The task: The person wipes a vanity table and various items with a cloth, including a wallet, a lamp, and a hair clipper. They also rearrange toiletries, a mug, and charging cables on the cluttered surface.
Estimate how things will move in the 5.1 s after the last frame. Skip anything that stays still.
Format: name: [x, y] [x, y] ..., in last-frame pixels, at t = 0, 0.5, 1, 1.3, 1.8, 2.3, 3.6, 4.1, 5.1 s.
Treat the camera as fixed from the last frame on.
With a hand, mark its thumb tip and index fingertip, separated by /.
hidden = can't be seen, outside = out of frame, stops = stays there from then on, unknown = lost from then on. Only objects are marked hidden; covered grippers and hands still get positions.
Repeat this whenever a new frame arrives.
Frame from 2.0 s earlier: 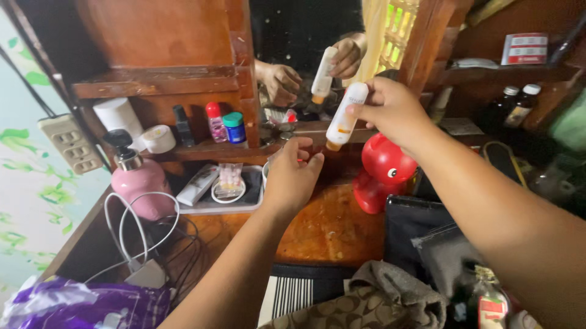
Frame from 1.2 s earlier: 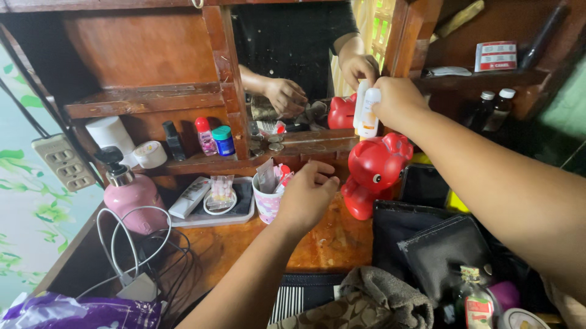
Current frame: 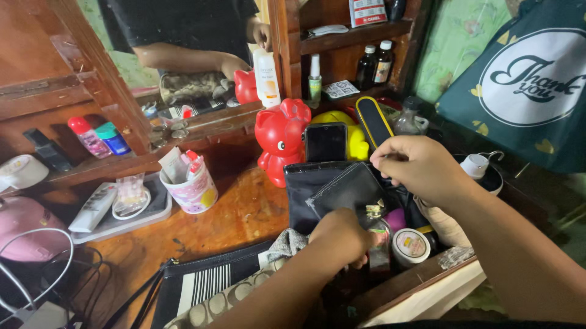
green oil bottle with red label: [378, 242] [352, 205] [226, 99] [245, 83] [248, 94] stops
small white cream jar: [411, 246] [411, 246] [411, 246] [411, 246] [411, 246] [411, 246] [407, 233] [367, 214] [261, 206]
small white cream jar: hidden hidden hidden hidden hidden hidden [442, 240] [423, 239] [349, 275]
left hand: [386, 239]/[358, 255] [353, 202]/[338, 202] [226, 93]/[224, 97] [243, 85]/[236, 79] [237, 80]/[221, 84] [392, 210]/[377, 213] [421, 228]/[396, 226] [378, 208]/[362, 211] [260, 201]/[252, 200]
right hand: [377, 163]/[372, 164] [356, 152]/[351, 156] [304, 122]/[298, 126] [306, 119]/[300, 124] [328, 136]/[321, 140] [378, 144]/[370, 150] [440, 238]/[430, 227] [421, 269]/[415, 254] [348, 281]/[355, 257]

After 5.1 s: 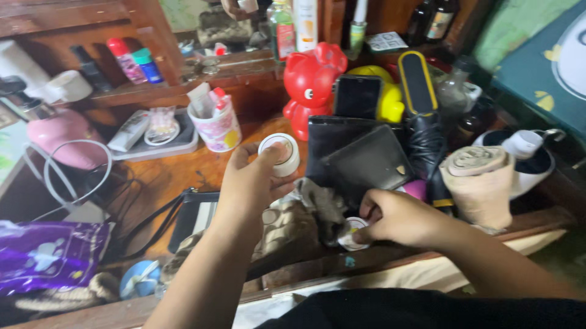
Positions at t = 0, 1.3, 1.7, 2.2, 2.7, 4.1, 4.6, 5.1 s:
small white cream jar: [278, 154] [146, 206] [174, 190] [137, 167] [85, 133] [252, 62] [253, 61] [245, 68]
small white cream jar: [354, 234] [246, 173] [246, 173] [246, 173] [246, 173] [246, 173] [246, 173] [239, 170]
gray cleaning cloth: [320, 206] [320, 206] [306, 201] [132, 196] [165, 148] [304, 169] [297, 165] [261, 152]
left hand: [276, 146]/[269, 146] [128, 213]/[146, 200] [152, 200]/[173, 188] [146, 178]/[177, 164] outside/[73, 125] [254, 67]/[234, 54] [252, 64]/[221, 40] [240, 177]/[217, 156]
right hand: [353, 240]/[365, 220] [267, 186]/[268, 176] [274, 180]/[272, 181] [127, 208]/[121, 152] [151, 109]/[127, 109] [303, 120]/[290, 137] [295, 121]/[283, 137] [257, 129]/[257, 126]

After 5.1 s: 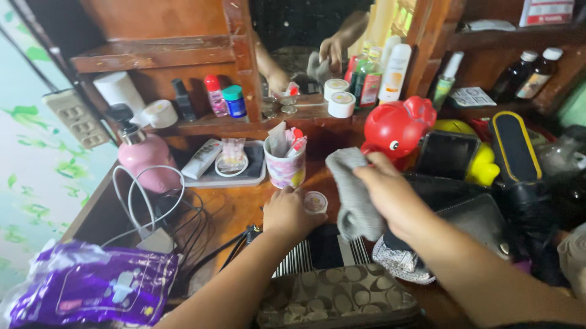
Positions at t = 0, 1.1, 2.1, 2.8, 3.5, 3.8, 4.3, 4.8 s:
small white cream jar: [342, 104] [342, 104] [342, 104] [339, 97] [304, 183] [223, 158] [137, 85] [134, 80]
small white cream jar: [315, 203] [192, 139] hidden [158, 97] stops
gray cleaning cloth: [354, 194] [249, 223] [247, 203] [362, 201] [328, 202] [265, 209] [247, 202] [259, 209]
left hand: [326, 215]/[304, 189] [200, 152]/[166, 136] [156, 99]/[142, 83] [347, 106]/[316, 71] [314, 203]/[289, 180] [228, 176]/[201, 160] [148, 91]/[120, 88] [145, 91]/[106, 76]
right hand: [358, 170]/[354, 166] [243, 180]/[233, 195] [243, 161]/[232, 178] [380, 156]/[358, 168] [310, 168]/[299, 174] [252, 141]/[238, 170] [242, 136]/[232, 164] [253, 149]/[243, 171]

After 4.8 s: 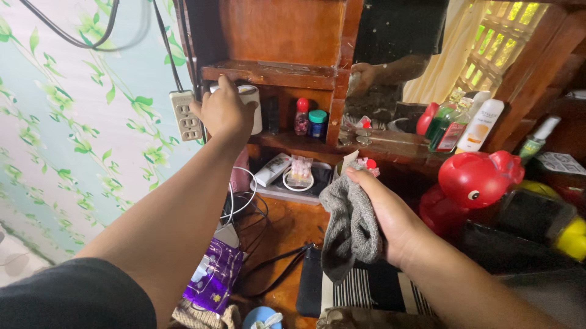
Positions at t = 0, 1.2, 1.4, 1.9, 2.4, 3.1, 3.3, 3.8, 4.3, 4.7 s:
gray cleaning cloth: [349, 224] [525, 295] [538, 293] outside [554, 325] outside outside outside outside [584, 251]
black leather wallet: [533, 294] [533, 294] [539, 291] [554, 281] [403, 234] [337, 270] stops
roll-on deodorant with pink cap: outside outside outside outside outside outside outside outside outside [519, 265]
left hand: [254, 105]/[230, 88] [495, 187]/[481, 167] [504, 213]/[486, 200] [564, 303]/[534, 258] [400, 215]/[396, 218] [349, 250]/[333, 239] [431, 250]/[401, 257] outside outside [509, 248]/[520, 273]
right hand: [353, 170]/[337, 187] [523, 251]/[502, 249] [546, 254]/[528, 252] outside [530, 279]/[522, 279] [443, 323]/[440, 305] [523, 328]/outside outside outside [550, 241]/[540, 214]

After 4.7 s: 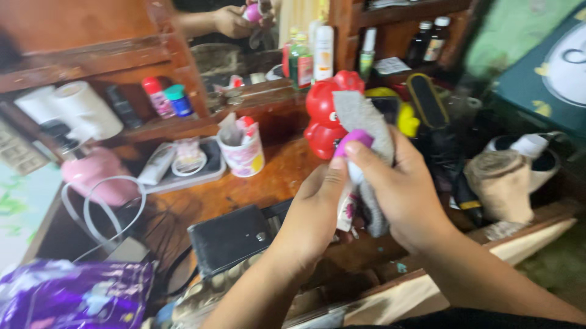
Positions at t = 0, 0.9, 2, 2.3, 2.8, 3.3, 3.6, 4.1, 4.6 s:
gray cleaning cloth: [368, 146] [339, 198] [343, 184] [328, 229] stops
roll-on deodorant with pink cap: [351, 174] [267, 172] [210, 161] [233, 170] [235, 170] [244, 167] [240, 165] [254, 166] [261, 123]
left hand: [336, 163]/[357, 179] [285, 200]/[266, 190] [234, 170]/[228, 192] [246, 182]/[240, 197] [210, 166]/[236, 175] [221, 165]/[237, 166] [220, 166]/[236, 164] [250, 188]/[241, 158] [166, 150]/[182, 139]
right hand: [356, 146]/[352, 125] [293, 141]/[274, 149] [296, 128]/[293, 142] [263, 135]/[254, 145] [274, 179]/[250, 143] [266, 144]/[260, 142] [267, 156]/[246, 130] [274, 156]/[269, 161] [279, 107]/[272, 131]

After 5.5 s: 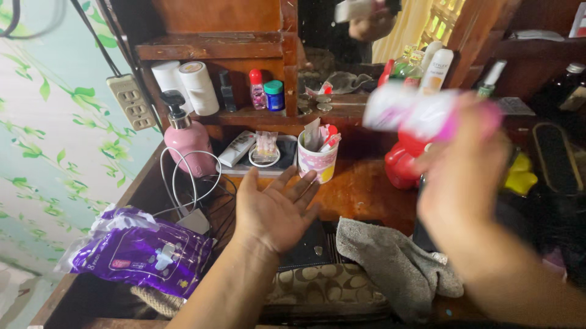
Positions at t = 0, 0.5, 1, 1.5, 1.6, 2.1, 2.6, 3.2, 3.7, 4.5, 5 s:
gray cleaning cloth: [396, 263] [396, 263] [396, 263] [396, 263] [396, 263] [396, 263] [396, 263] [384, 254] [454, 239] [525, 267] [492, 256]
roll-on deodorant with pink cap: [428, 113] [352, 178] [354, 212] [363, 166] [366, 166] [360, 92] [388, 70] [389, 72] stops
left hand: [259, 166]/[305, 165] [255, 166]/[292, 165] [263, 173]/[296, 172] [354, 182]/[351, 170] [362, 182]/[360, 173] [370, 104]/[359, 95] [389, 87]/[380, 64] [385, 87]/[373, 85] [439, 162]/[439, 162] [529, 252]/[534, 251] [489, 231]/[492, 233]
right hand: [434, 121]/[417, 132] [393, 139]/[383, 152] [378, 159]/[374, 178] [372, 142]/[363, 151] [382, 138]/[373, 149] [437, 181]/[416, 188] [460, 205]/[437, 209] [387, 251]/[390, 229] [473, 229]/[457, 216] outside outside

